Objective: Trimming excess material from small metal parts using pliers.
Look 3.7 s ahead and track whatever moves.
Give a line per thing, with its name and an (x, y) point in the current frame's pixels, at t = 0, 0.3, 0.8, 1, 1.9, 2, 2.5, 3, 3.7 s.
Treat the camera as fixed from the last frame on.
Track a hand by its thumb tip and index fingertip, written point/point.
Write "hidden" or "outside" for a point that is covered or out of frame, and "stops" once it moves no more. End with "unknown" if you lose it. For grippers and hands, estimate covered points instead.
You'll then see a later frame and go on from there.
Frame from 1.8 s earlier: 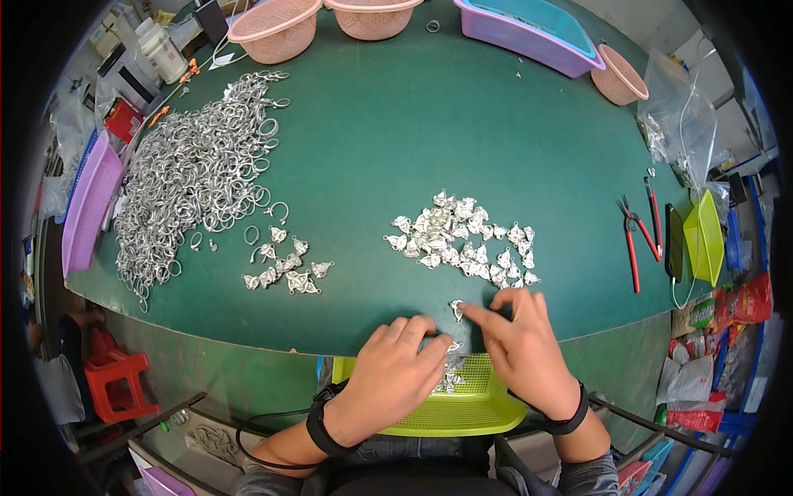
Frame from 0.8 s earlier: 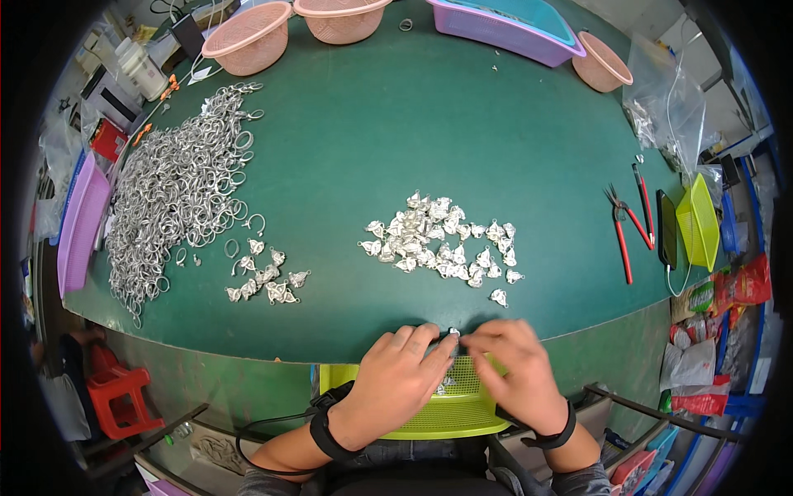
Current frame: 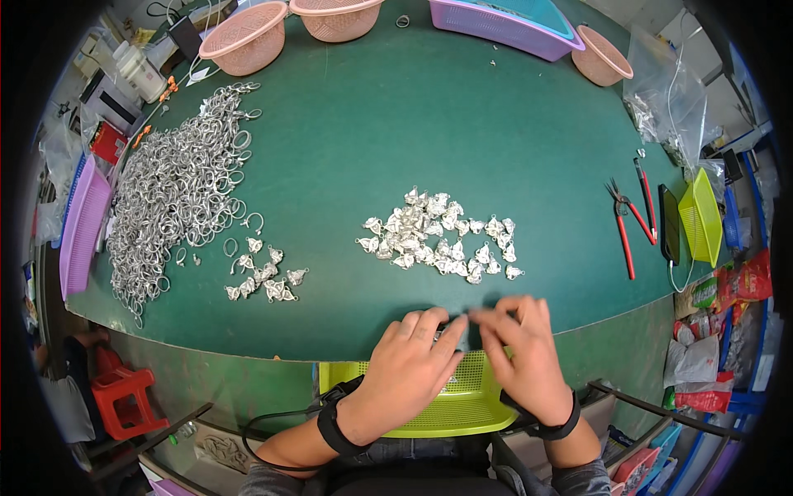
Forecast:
silver triangular charm: (475, 278) (466, 313) (466, 314) (462, 318) (441, 341) (440, 346) hidden hidden hidden
silver triangular charm: (444, 267) (444, 267) (444, 267) (444, 267) (444, 267) (435, 271) (437, 317) (364, 302) (296, 290)
silver triangular charm: hidden hidden hidden hidden hidden hidden (429, 256) (434, 269) (433, 289)
left hand: (455, 351)/(462, 326) (445, 375)/(450, 359) (444, 373)/(449, 359) (446, 369)/(451, 349) (438, 356)/(438, 329) (439, 359)/(438, 335) (436, 336)/(429, 311) (360, 310)/(355, 304) (433, 357)/(429, 334)
right hand: (487, 334)/(474, 309) (486, 333)/(475, 301) (470, 325)/(473, 311) (491, 306)/(490, 294) (479, 307)/(454, 273) (476, 307)/(451, 277) (448, 324)/(447, 306) (466, 285)/(449, 257) (462, 315)/(460, 303)

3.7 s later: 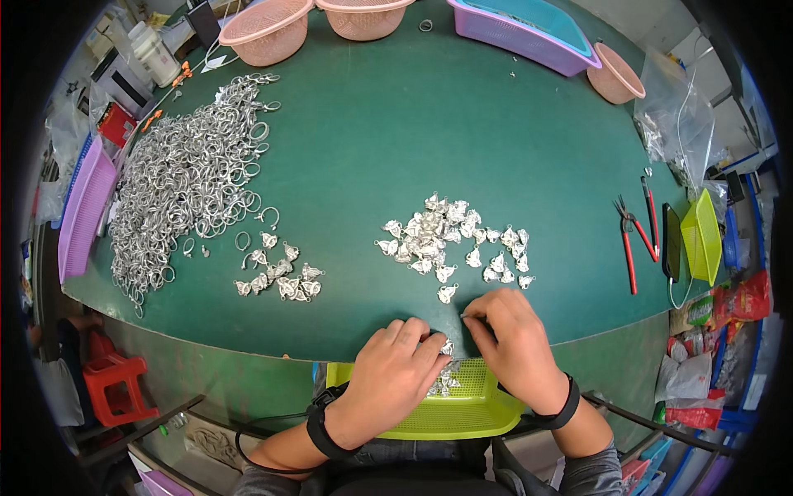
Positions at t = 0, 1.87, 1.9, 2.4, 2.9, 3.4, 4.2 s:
silver triangular charm: (444, 273) (451, 306) (452, 323) hidden hidden hidden hidden
silver triangular charm: (489, 274) (489, 274) (489, 274) (476, 300) (457, 334) hidden hidden
silver triangular charm: (507, 277) (507, 277) (507, 277) (507, 277) (507, 277) (488, 301) (464, 346)
left hand: (442, 361)/(440, 338) (451, 376)/(456, 344) (453, 375)/(457, 344) (452, 383)/(456, 369) (449, 364)/(459, 339) (439, 361)/(449, 343) (444, 367)/(451, 347)
right hand: (473, 321)/(473, 309) (504, 329)/(469, 297) (503, 341)/(466, 312) (482, 314)/(480, 295) (502, 325)/(501, 305) (488, 313)/(496, 298) (543, 303)/(536, 281)

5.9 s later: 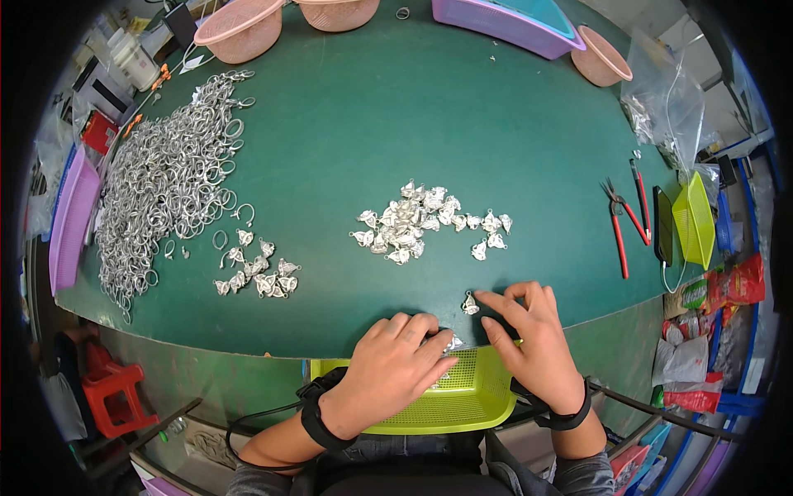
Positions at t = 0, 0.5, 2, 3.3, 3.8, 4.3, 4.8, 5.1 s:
silver triangular charm: (470, 304) (461, 319) hidden hidden hidden hidden hidden hidden
silver triangular charm: hidden hidden (440, 272) (436, 325) (428, 341) (297, 282) (290, 284) (290, 284)
left hand: (446, 357)/(447, 334) (447, 350)/(451, 326) (446, 394)/(455, 376) (430, 350)/(429, 321) (429, 351)/(421, 328) (296, 303)/(291, 294) (398, 349)/(392, 323) (424, 353)/(425, 333)
right hand: (489, 325)/(481, 295) (475, 331)/(473, 310) (479, 297)/(474, 270) (464, 340)/(446, 325) (445, 330)/(452, 318) (488, 253)/(480, 230) (484, 288)/(463, 254) (483, 312)/(470, 284)

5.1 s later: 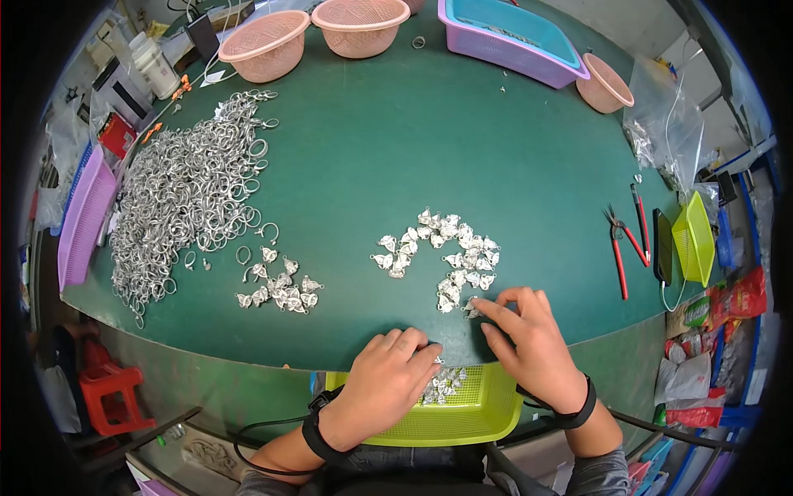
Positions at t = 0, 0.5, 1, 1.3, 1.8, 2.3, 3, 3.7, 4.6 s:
silver triangular charm: (446, 304) (433, 306) (428, 315) (398, 304) (320, 277) stops
silver triangular charm: (472, 308) (473, 318) (473, 328) (472, 332) (448, 353) (453, 358) hidden hidden hidden
silver triangular charm: hidden hidden (473, 314) (473, 314) (473, 314) (471, 315) (458, 354) hidden hidden
silver triangular charm: hidden hidden (442, 296) (442, 296) (442, 296) (442, 296) (441, 298) (469, 322) (464, 350)
left hand: (435, 369)/(436, 350) (436, 370)/(438, 349) (378, 343)/(378, 309) (404, 359)/(402, 321) (428, 377)/(433, 347) (435, 374)/(444, 352) (437, 375)/(450, 345) (446, 387)/(457, 364) (454, 366)/(461, 343)
right hand: (490, 331)/(479, 305) (438, 319)/(449, 306) (489, 338)/(499, 324) (475, 342)/(485, 328) (477, 362)/(470, 348) (476, 329)/(478, 318) (475, 323)/(454, 303) (476, 334)/(477, 326) outside

